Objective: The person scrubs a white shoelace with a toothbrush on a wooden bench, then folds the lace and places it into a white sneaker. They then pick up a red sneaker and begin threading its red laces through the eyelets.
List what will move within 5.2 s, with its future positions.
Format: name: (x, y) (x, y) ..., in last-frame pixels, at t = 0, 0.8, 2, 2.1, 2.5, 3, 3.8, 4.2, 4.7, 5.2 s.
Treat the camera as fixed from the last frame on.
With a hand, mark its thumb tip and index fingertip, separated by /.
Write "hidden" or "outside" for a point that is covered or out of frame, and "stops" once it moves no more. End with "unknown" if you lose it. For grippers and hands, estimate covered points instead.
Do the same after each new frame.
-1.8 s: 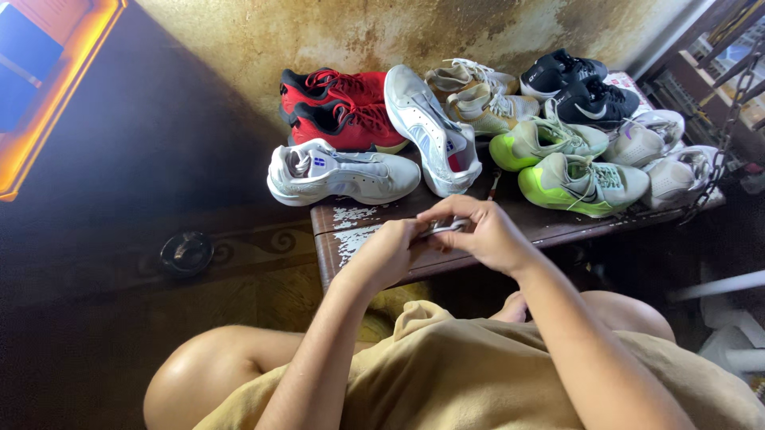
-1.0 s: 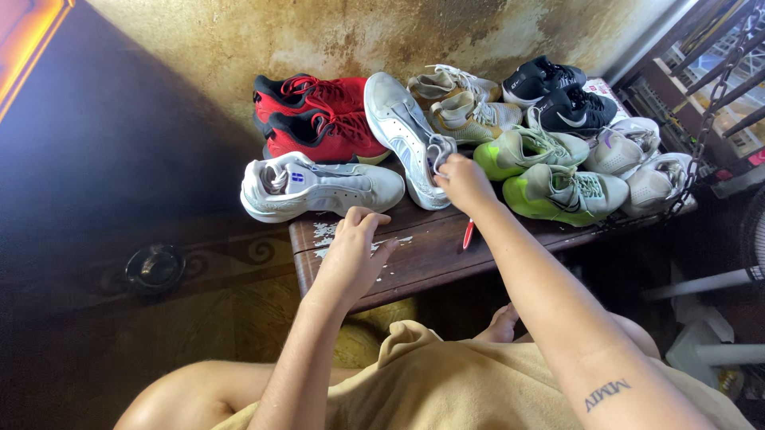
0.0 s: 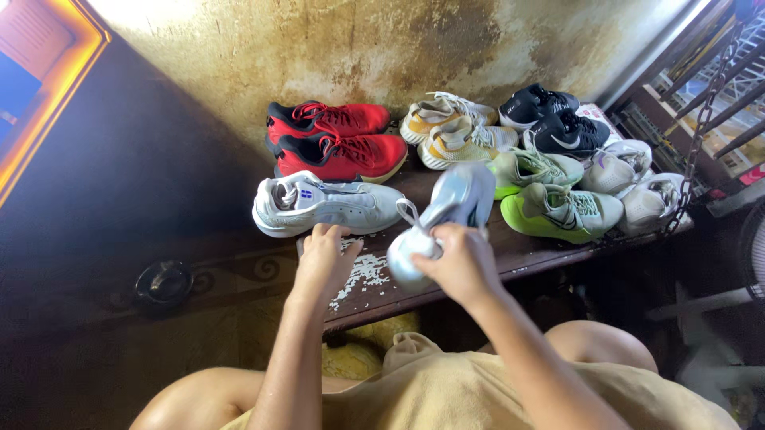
white shoelace: (410, 215) (336, 240) hidden hidden (337, 259) (335, 241) (308, 271) stops
white sneaker without laces: (445, 217) (389, 262) (386, 263) (386, 265) (392, 265) (389, 255) (398, 255) (397, 254) (395, 254) (390, 257)
red sneaker with red laces: (329, 119) (329, 119) (329, 119) (329, 119) (329, 119) (329, 119) (340, 122) (340, 127) (348, 99) (300, 77)
left hand: (360, 244)/(346, 230) (333, 244)/(332, 223) (330, 240)/(328, 241) (327, 243)/(326, 245) (346, 289)/(325, 257) (335, 254)/(322, 227) (296, 137)/(295, 133) (309, 146)/(295, 144) (322, 109)/(311, 113) (263, 120)/(248, 111)
right hand: (412, 257)/(427, 242) (348, 270)/(343, 269) (340, 278)/(335, 264) (343, 282)/(330, 260) (354, 278)/(345, 231) (391, 289)/(385, 227) (385, 298)/(387, 237) stops

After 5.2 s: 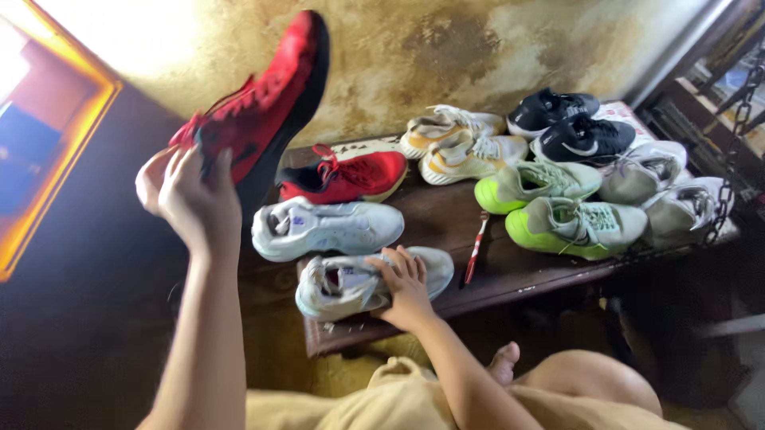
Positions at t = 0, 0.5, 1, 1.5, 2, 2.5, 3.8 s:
white sneaker without laces: (371, 282) (322, 308) (303, 285) (315, 236) (320, 231) (323, 220) (323, 220)
white sneaker without laces: (327, 228) (327, 228) (326, 230) (331, 192) (334, 185) (337, 176) (337, 176)
red sneaker with red laces: (253, 119) (186, 266) (173, 267) (172, 267) (186, 268) (377, 247) (414, 281)
left hand: (229, 159)/(213, 152) (175, 292)/(161, 290) (166, 298)/(160, 302) (167, 299)/(160, 297) (168, 300)/(159, 302) (355, 281)/(341, 270) (382, 284)/(385, 274)
right hand: (373, 313)/(370, 259) (332, 340)/(318, 288) (302, 320)/(298, 262) (316, 264)/(311, 213) (317, 253)/(316, 200) (473, 218)/(443, 215) (404, 283)/(411, 278)

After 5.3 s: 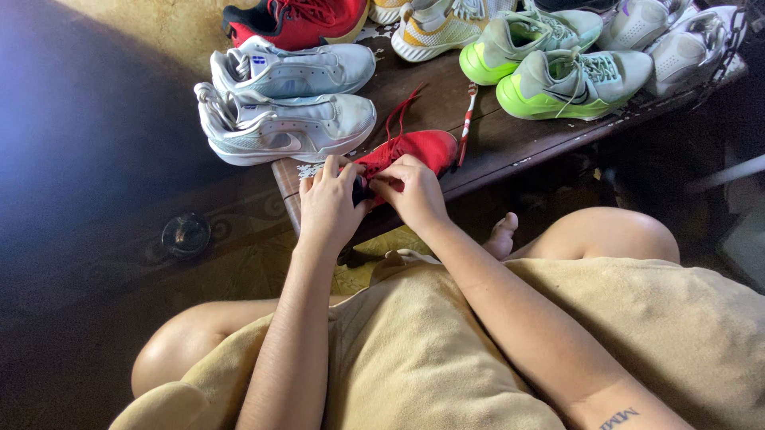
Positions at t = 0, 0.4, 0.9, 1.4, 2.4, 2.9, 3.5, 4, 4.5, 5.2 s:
red sneaker with red laces: (397, 165) (400, 163) (390, 163) (392, 174) (378, 177) (376, 186) (364, 195) (373, 192) (377, 192) (369, 191)
left hand: (373, 204)/(359, 171) (377, 204)/(367, 176) (373, 205)/(364, 165) (388, 207)/(383, 183) (366, 207)/(368, 193) (346, 190)/(347, 189) (283, 167)/(280, 173) (339, 204)/(346, 181) (344, 196)/(343, 175) (345, 206)/(338, 171)
right hand: (373, 186)/(378, 175) (373, 187)/(379, 178) (435, 150)/(420, 137) (451, 137)/(449, 146) (375, 199)/(381, 189) (392, 178)/(377, 186) (362, 197)/(375, 199) (367, 182)/(365, 190) (376, 176)/(370, 188) (363, 212)/(368, 193)

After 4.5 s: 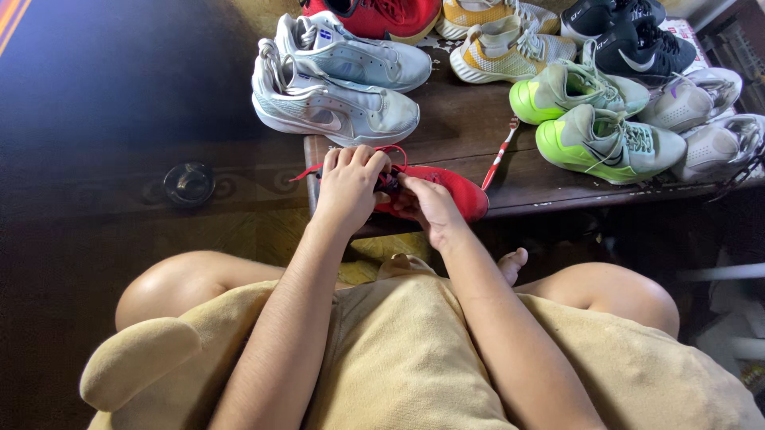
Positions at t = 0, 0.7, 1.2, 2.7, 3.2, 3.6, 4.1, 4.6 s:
red sneaker with red laces: (409, 191) (405, 188) (407, 183) (411, 169) (419, 178) (414, 176) (418, 176) (420, 176)
left hand: (378, 186)/(384, 165) (375, 195)/(381, 160) (382, 197)/(381, 159) (391, 196)/(381, 159) (387, 214)/(397, 199) (380, 194)/(391, 175) (384, 196)/(396, 180) (388, 194)/(394, 156)
right hand: (410, 176)/(400, 185) (393, 206)/(403, 190) (458, 174)/(467, 171) (501, 159)/(504, 168) (428, 169)/(421, 158) (412, 192)/(415, 187) (420, 187)/(423, 196) (431, 178)/(426, 196)

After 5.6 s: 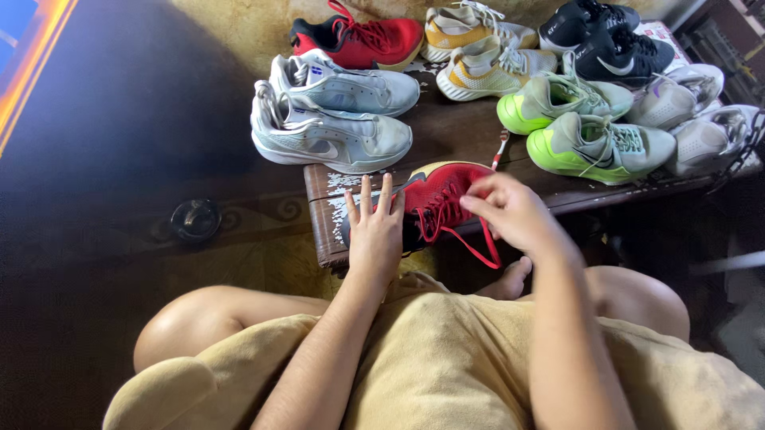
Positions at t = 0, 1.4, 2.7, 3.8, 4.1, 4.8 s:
left hand: (394, 221)/(398, 189) (388, 209)/(393, 187) (403, 216)/(415, 182) (412, 221)/(414, 181) stops
right hand: (466, 201)/(471, 198) (490, 178)/(466, 182) (433, 206)/(429, 210) (466, 218)/(467, 248) (454, 225)/(465, 219) (524, 176)/(530, 189)

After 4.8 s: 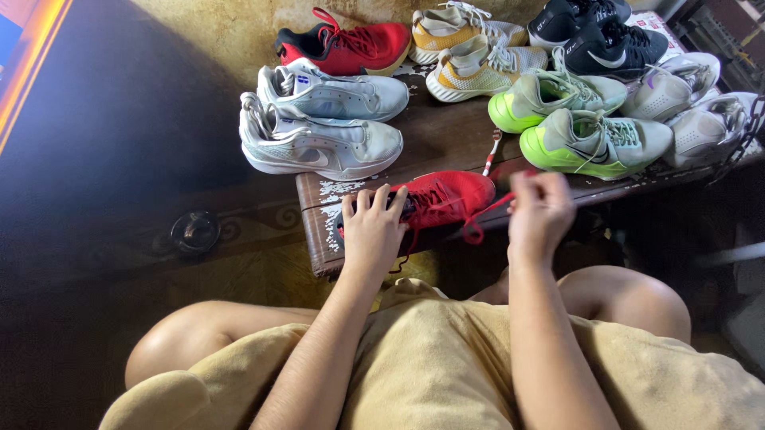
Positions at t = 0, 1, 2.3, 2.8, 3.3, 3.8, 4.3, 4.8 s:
red sneaker with red laces: (421, 203) (429, 209) (427, 223) (426, 220) stops
left hand: (404, 229)/(402, 186) (396, 224)/(411, 195) (398, 226)/(418, 187) (400, 218)/(413, 184) (400, 218)/(416, 190) (399, 217)/(413, 192) stops
right hand: (517, 174)/(524, 187) (423, 204)/(423, 205) (428, 200)/(421, 215) (434, 199)/(430, 216) (424, 196)/(420, 218) (451, 184)/(444, 211) (471, 192)/(466, 203) (440, 225)/(439, 231)

